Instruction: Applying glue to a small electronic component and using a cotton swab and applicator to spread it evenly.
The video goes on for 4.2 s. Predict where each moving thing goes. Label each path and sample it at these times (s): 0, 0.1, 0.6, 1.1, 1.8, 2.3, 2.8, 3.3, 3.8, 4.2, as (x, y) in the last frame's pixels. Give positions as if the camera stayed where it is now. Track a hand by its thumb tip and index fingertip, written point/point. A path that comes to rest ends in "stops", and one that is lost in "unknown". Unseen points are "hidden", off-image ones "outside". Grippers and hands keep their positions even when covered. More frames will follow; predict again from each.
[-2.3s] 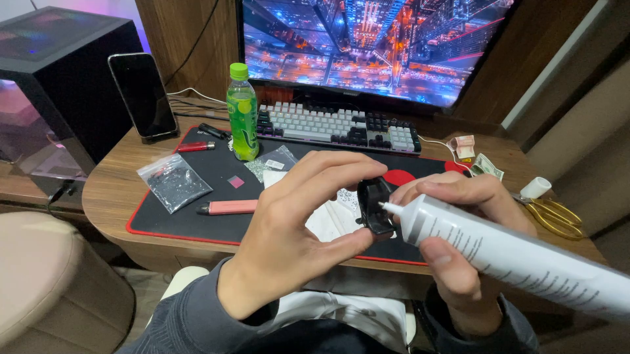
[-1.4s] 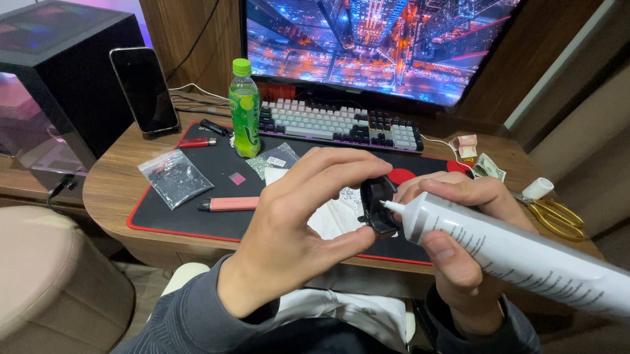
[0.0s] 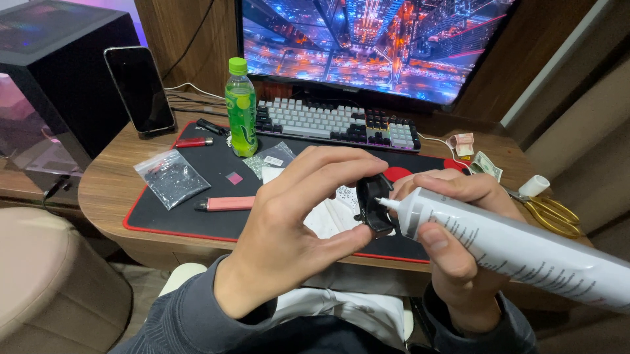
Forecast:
small black plastic component: (374, 205) (374, 204) (373, 204) (374, 204) (373, 198) (366, 190) (332, 159) (335, 160) (343, 170) (358, 186)
white glue tube: (514, 250) (514, 249) (511, 247) (512, 245) (535, 215) (474, 156) (445, 173) (400, 176) (427, 198) (427, 198)
cotton swab: hidden hidden hidden hidden hidden hidden (375, 205) (375, 205) (376, 195) (428, 152)
left hand: (370, 217)/(380, 166) (370, 218)/(381, 167) (369, 216)/(380, 167) (372, 219)/(379, 166) (387, 227)/(378, 165) (381, 220)/(372, 160) (347, 183)/(334, 131) (349, 185)/(335, 134) (358, 194)/(347, 141) (371, 216)/(364, 157)
right hand: (425, 225)/(429, 191) (426, 225)/(430, 192) (427, 225)/(430, 190) (425, 223)/(431, 189) (484, 205)/(462, 167) (431, 140)/(443, 118) (422, 157)/(463, 117) (387, 180)/(383, 155) (370, 202)/(367, 202) (414, 160)/(409, 157)

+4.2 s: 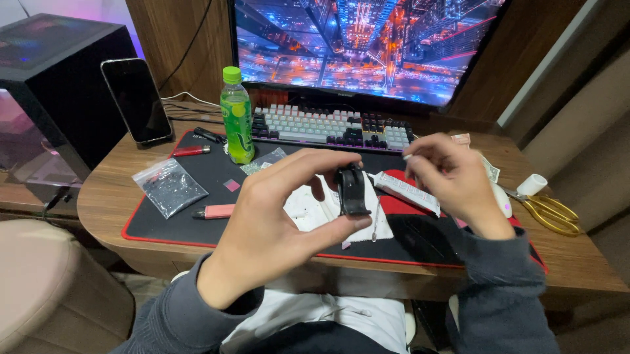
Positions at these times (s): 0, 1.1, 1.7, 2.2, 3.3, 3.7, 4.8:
small black plastic component: (352, 190) (364, 200) stops
cotton swab: (408, 157) (381, 195) (380, 197) (375, 195) (377, 196) stops
right hand: (411, 162)/(405, 159) (395, 190)/(393, 185) (392, 192)/(393, 189) stops

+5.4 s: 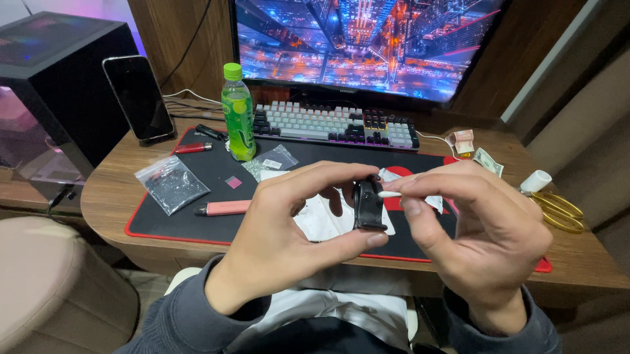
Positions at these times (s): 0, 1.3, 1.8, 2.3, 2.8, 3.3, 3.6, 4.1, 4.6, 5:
small black plastic component: (368, 206) (367, 205) (367, 204) (367, 204) (367, 205) (368, 206) (367, 206) (368, 207) (367, 201) (308, 150)
cotton swab: (398, 194) (384, 197) (384, 192) (383, 197) (397, 192) (388, 199) (389, 197) (387, 195) (440, 159) (383, 184)
left hand: (383, 239)/(377, 173) (383, 238)/(376, 175) (382, 237)/(375, 174) (382, 237)/(375, 174) (381, 239)/(376, 174) (383, 239)/(376, 174) (383, 240)/(375, 175) (383, 240)/(376, 176) (377, 235)/(373, 172) (319, 177)/(305, 120)
right hand: (405, 190)/(407, 187) (398, 195)/(398, 192) (399, 190)/(399, 187) (397, 192)/(396, 193) (409, 186)/(413, 186) (399, 193)/(400, 195) (402, 193)/(402, 193) (401, 191)/(401, 191) (453, 158)/(453, 158) (381, 182)/(380, 183)

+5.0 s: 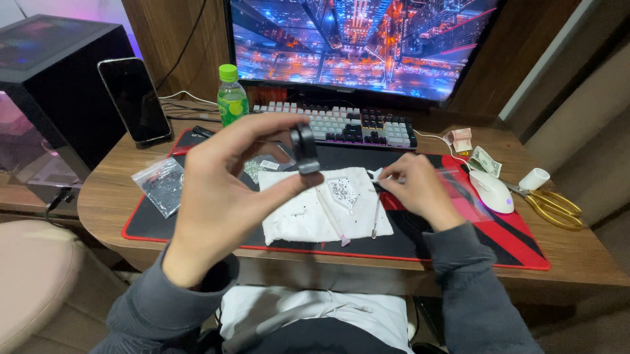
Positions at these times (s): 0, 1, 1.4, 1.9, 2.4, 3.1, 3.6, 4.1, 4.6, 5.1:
small black plastic component: (305, 148) (300, 144) (307, 151) (360, 193) (361, 195) (359, 193) (359, 194) stops
white applicator pen with pink end: (332, 213) (329, 220) (367, 162) (514, 179) (498, 206) (465, 239) (463, 238) (459, 238) (471, 239) (498, 188)
left hand: (317, 176)/(302, 119) (312, 172)/(295, 117) (320, 177)/(303, 124) (364, 217)/(358, 163) (363, 220)/(361, 165) (363, 217)/(357, 162) (361, 218)/(358, 166) (360, 219)/(356, 167) (361, 218)/(357, 165) (370, 234)/(367, 167)
right hand: (380, 180)/(379, 181) (341, 216)/(326, 216) (392, 176)/(374, 154) (476, 188)/(487, 169) (420, 201)/(442, 191) (393, 203)/(388, 194) (391, 201)/(386, 195) (391, 201)/(384, 195) (393, 202)/(388, 193) (429, 182)/(421, 169)

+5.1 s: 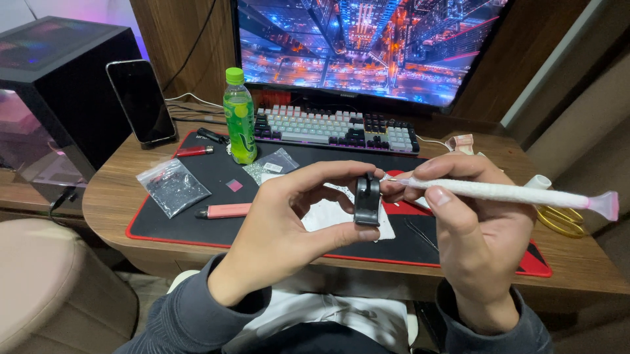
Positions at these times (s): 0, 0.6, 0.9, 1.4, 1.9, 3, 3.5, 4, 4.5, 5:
small black plastic component: (367, 201) (364, 195) (341, 173) (343, 175) (344, 176) (348, 181) (367, 201) stops
white applicator pen with pink end: (502, 193) (505, 171) (444, 148) (372, 169) (368, 169) (427, 135) (484, 168) (485, 171) stops
left hand: (374, 237)/(372, 172) (372, 233)/(364, 172) (352, 208)/(340, 149) (352, 204)/(342, 151) (353, 205)/(343, 152) (358, 210)/(347, 156) (377, 232)/(370, 174) stops
right hand: (432, 187)/(424, 174) (451, 172)/(442, 158) (400, 144)/(399, 143) (356, 179)/(353, 179) (357, 183)/(355, 190) (398, 143)/(394, 148) (417, 175)/(403, 178) (412, 177)/(400, 186) stops

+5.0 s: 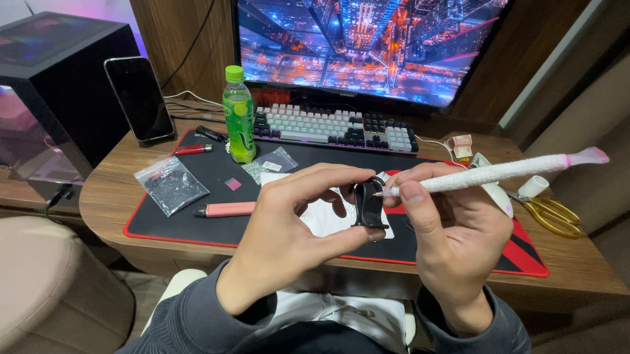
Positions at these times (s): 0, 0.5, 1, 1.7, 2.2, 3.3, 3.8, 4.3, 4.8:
small black plastic component: (369, 204) (369, 204) (370, 201) (352, 181) (341, 168) (343, 171) (346, 171) (345, 172) (352, 180)
white applicator pen with pink end: (489, 174) (489, 174) (503, 175) (408, 149) (370, 165) (362, 166) (363, 165) (377, 160) (454, 136)
left hand: (378, 236)/(372, 176) (378, 237)/(372, 177) (376, 238)/(374, 172) (361, 209)/(355, 155) (351, 194)/(341, 144) (354, 198)/(343, 146) (357, 200)/(347, 149) (355, 198)/(346, 149) (364, 208)/(352, 156)
right hand: (410, 180)/(404, 185) (411, 180)/(403, 185) (430, 181)/(420, 179) (381, 152)/(380, 153) (356, 174)/(354, 175) (347, 184)/(343, 182) (344, 194)/(343, 185) (357, 169)/(354, 169) (417, 143)/(408, 145)

